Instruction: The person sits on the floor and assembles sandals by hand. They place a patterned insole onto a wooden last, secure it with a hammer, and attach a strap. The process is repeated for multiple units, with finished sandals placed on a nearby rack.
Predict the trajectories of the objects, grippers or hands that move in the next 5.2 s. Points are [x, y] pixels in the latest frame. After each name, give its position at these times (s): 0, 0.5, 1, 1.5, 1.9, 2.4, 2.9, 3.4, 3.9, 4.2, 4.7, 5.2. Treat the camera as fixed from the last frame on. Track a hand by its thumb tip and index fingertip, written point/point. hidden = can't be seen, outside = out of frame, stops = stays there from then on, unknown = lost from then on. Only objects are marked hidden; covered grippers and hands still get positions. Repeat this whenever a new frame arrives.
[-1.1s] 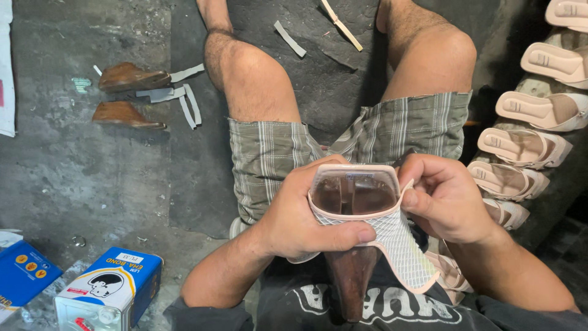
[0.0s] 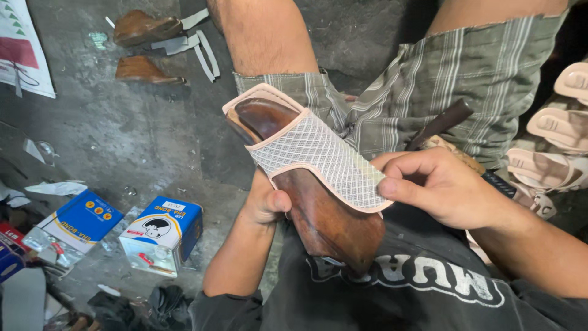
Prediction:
white mesh sandal on wooden last: [308, 175] [296, 218] [350, 227] [441, 199] [456, 214] [489, 163] [424, 138] [404, 140] [379, 134] [384, 137] [423, 152] [429, 153]
left hand: [283, 203]/[309, 128] [274, 268]/[297, 185] [365, 311]/[393, 165] [410, 231]/[385, 201] [395, 237]/[388, 232] [432, 268]/[449, 195] [419, 216]/[400, 135] [400, 182]/[380, 104] [385, 159]/[365, 104] [392, 171]/[375, 116] [430, 213]/[397, 105] [403, 142]/[412, 92]
right hand: [381, 184]/[383, 199] [357, 222]/[367, 221] [402, 196]/[366, 160] [528, 104]/[510, 126] outside/[566, 148] outside/[554, 87] [483, 126]/[458, 99] [438, 161]/[421, 112] [389, 185]/[430, 112] [432, 182]/[444, 107] [475, 130]/[445, 113] [480, 122]/[456, 105]

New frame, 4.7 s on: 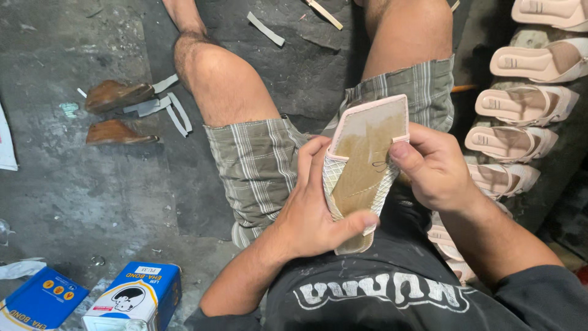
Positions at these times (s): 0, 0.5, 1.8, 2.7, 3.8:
white mesh sandal on wooden last: [362, 172] [366, 172] [383, 158] [311, 102] [314, 101]
wooden-handled hammer: hidden hidden hidden [441, 142] [430, 152]
left hand: [373, 221]/[333, 136] [338, 164]/[342, 126] [377, 222]/[337, 139] [244, 102]/[231, 82] [258, 92]/[244, 76]
right hand: [398, 150]/[377, 139] [401, 143]/[383, 132] [422, 122]/[401, 133] [453, 171]/[438, 146] [385, 165]/[373, 130]

